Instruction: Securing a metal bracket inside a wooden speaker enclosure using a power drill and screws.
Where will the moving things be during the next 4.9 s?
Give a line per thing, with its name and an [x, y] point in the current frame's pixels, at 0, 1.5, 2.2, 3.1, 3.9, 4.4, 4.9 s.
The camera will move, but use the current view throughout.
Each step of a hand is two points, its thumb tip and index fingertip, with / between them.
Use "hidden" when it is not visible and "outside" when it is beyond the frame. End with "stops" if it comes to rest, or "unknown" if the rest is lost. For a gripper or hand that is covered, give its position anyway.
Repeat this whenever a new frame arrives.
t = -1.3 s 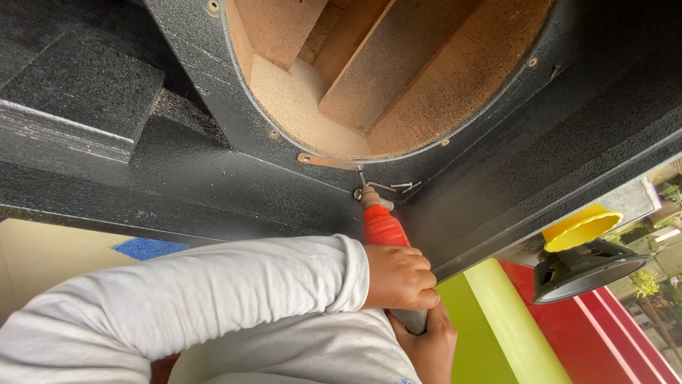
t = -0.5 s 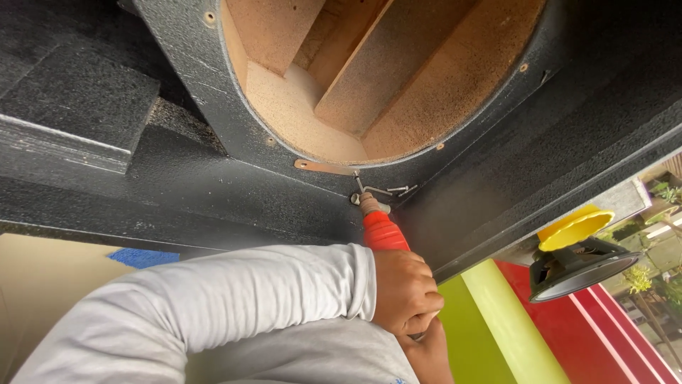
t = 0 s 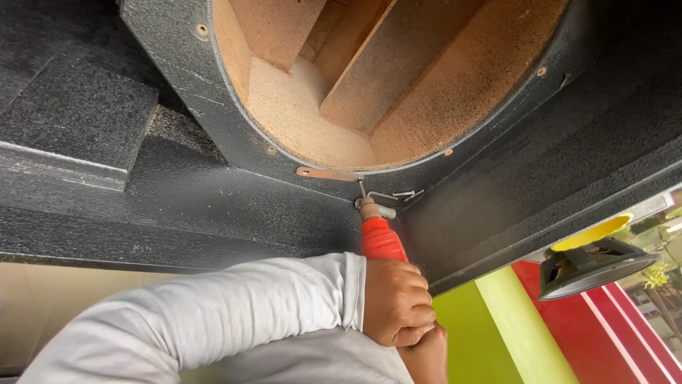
red power drill: [385, 247] [380, 263] [386, 227] [391, 227] [391, 230] [385, 232] [380, 238]
left hand: [428, 325]/[418, 319] [358, 195]/[375, 149] [407, 289]/[408, 286] [407, 284]/[412, 282] [402, 289]/[411, 288] [413, 347]/[407, 317] [428, 323]/[407, 314]
right hand: [402, 325]/[409, 324] [390, 320]/[408, 278] [375, 313]/[396, 295] [376, 312]/[397, 293] [377, 307]/[414, 298] [393, 320]/[398, 310] [396, 316]/[400, 310]

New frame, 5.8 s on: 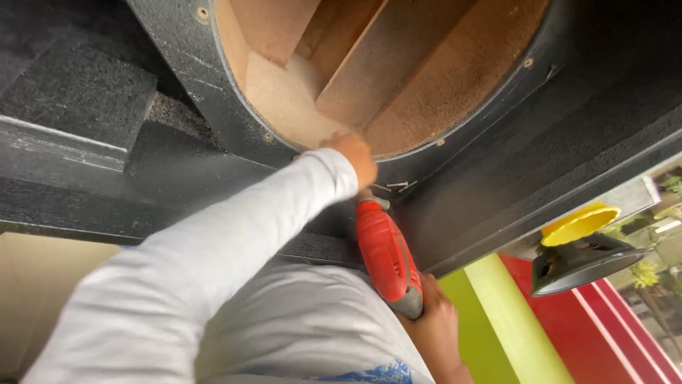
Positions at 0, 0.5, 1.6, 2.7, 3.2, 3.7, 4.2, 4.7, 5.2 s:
red power drill: [385, 251] [385, 248] [389, 210] [380, 215] [376, 215] [373, 215] [390, 234] [399, 236] [400, 231]
flat metal bracket strip: [337, 161] [340, 167] [322, 153] [322, 153] [322, 153] [322, 153] [342, 148] [352, 146] [352, 147]
left hand: [367, 163]/[355, 157] [352, 137]/[340, 151] [385, 266]/[407, 271] [403, 268]/[405, 266] [403, 267]/[403, 267] [393, 269]/[397, 268] [326, 148]/[333, 125] [336, 134]/[333, 133] [336, 150]/[340, 138]
right hand: [391, 304]/[404, 276] [396, 300]/[417, 257] [380, 290]/[389, 280] [373, 291]/[389, 280] [366, 289]/[383, 278] [364, 292]/[381, 278] [373, 295]/[385, 287] [380, 297]/[389, 288] [380, 294]/[386, 284]

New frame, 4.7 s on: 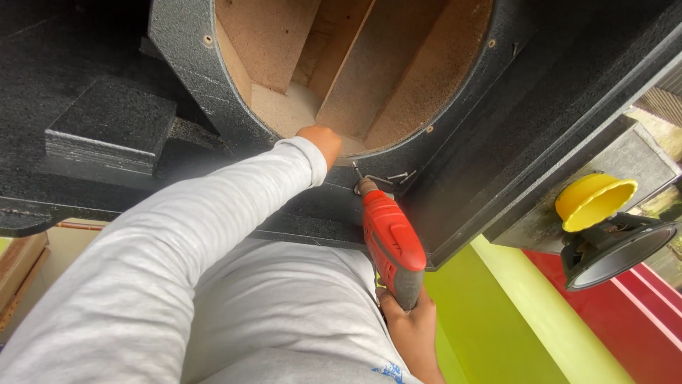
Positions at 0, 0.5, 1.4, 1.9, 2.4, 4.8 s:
red power drill: [392, 236] [390, 230] [420, 268] outside outside [546, 170]
flat metal bracket strip: [340, 161] [339, 161] [365, 179] [419, 236] [479, 279] hidden
left hand: [326, 153]/[323, 153] [327, 167]/[330, 156] [348, 176]/[348, 172] [392, 226]/[395, 230] [442, 261]/[442, 256] [501, 181]/[532, 143]
right hand: [381, 295]/[390, 286] [379, 291]/[385, 281] [423, 338]/[441, 308] outside outside [429, 167]/[439, 159]

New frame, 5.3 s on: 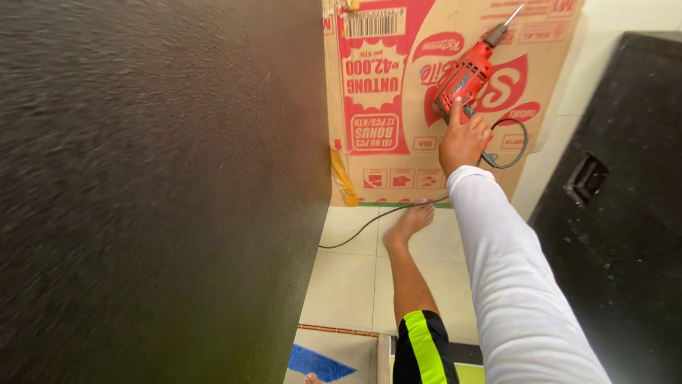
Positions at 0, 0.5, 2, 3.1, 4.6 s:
red power drill: [467, 80] [494, 117] stops
right hand: [456, 129]/[463, 99] [424, 279]/[427, 264] unknown

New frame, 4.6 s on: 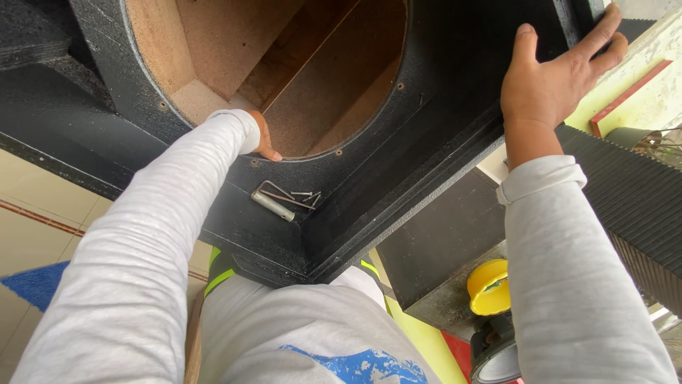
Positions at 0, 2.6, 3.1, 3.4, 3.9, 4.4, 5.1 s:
small silver fastener: hidden hidden hidden [453, 296] [432, 310] [400, 343] [355, 304]
right hand: [528, 31]/[616, 10] [450, 298]/[453, 297] [448, 289]/[451, 290] [451, 296]/[452, 296] [429, 315]/[428, 313] [392, 352]/[399, 345] [338, 302]/[343, 288]

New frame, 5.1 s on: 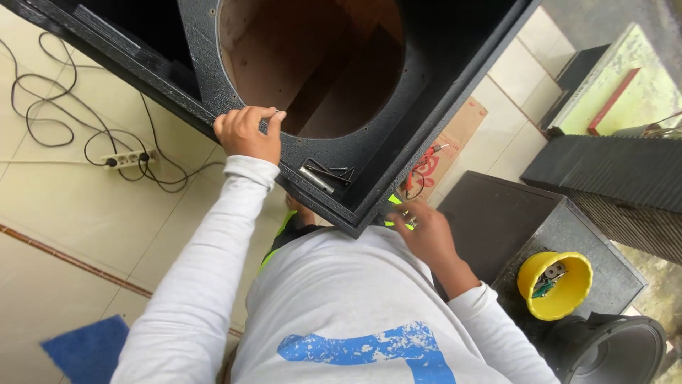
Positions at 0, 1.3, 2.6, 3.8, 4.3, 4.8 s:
green-handled pliers: [545, 285] [545, 285] hidden [523, 277] [519, 277] [517, 274]
left hand: [285, 114]/[274, 114] [310, 215]/[310, 212] [287, 278]/[279, 276] unknown
right hand: [394, 221]/[395, 209] [502, 313]/[498, 311] [563, 278]/[578, 284] [512, 269]/[515, 279] [514, 278]/[513, 281] [492, 274]/[503, 259]

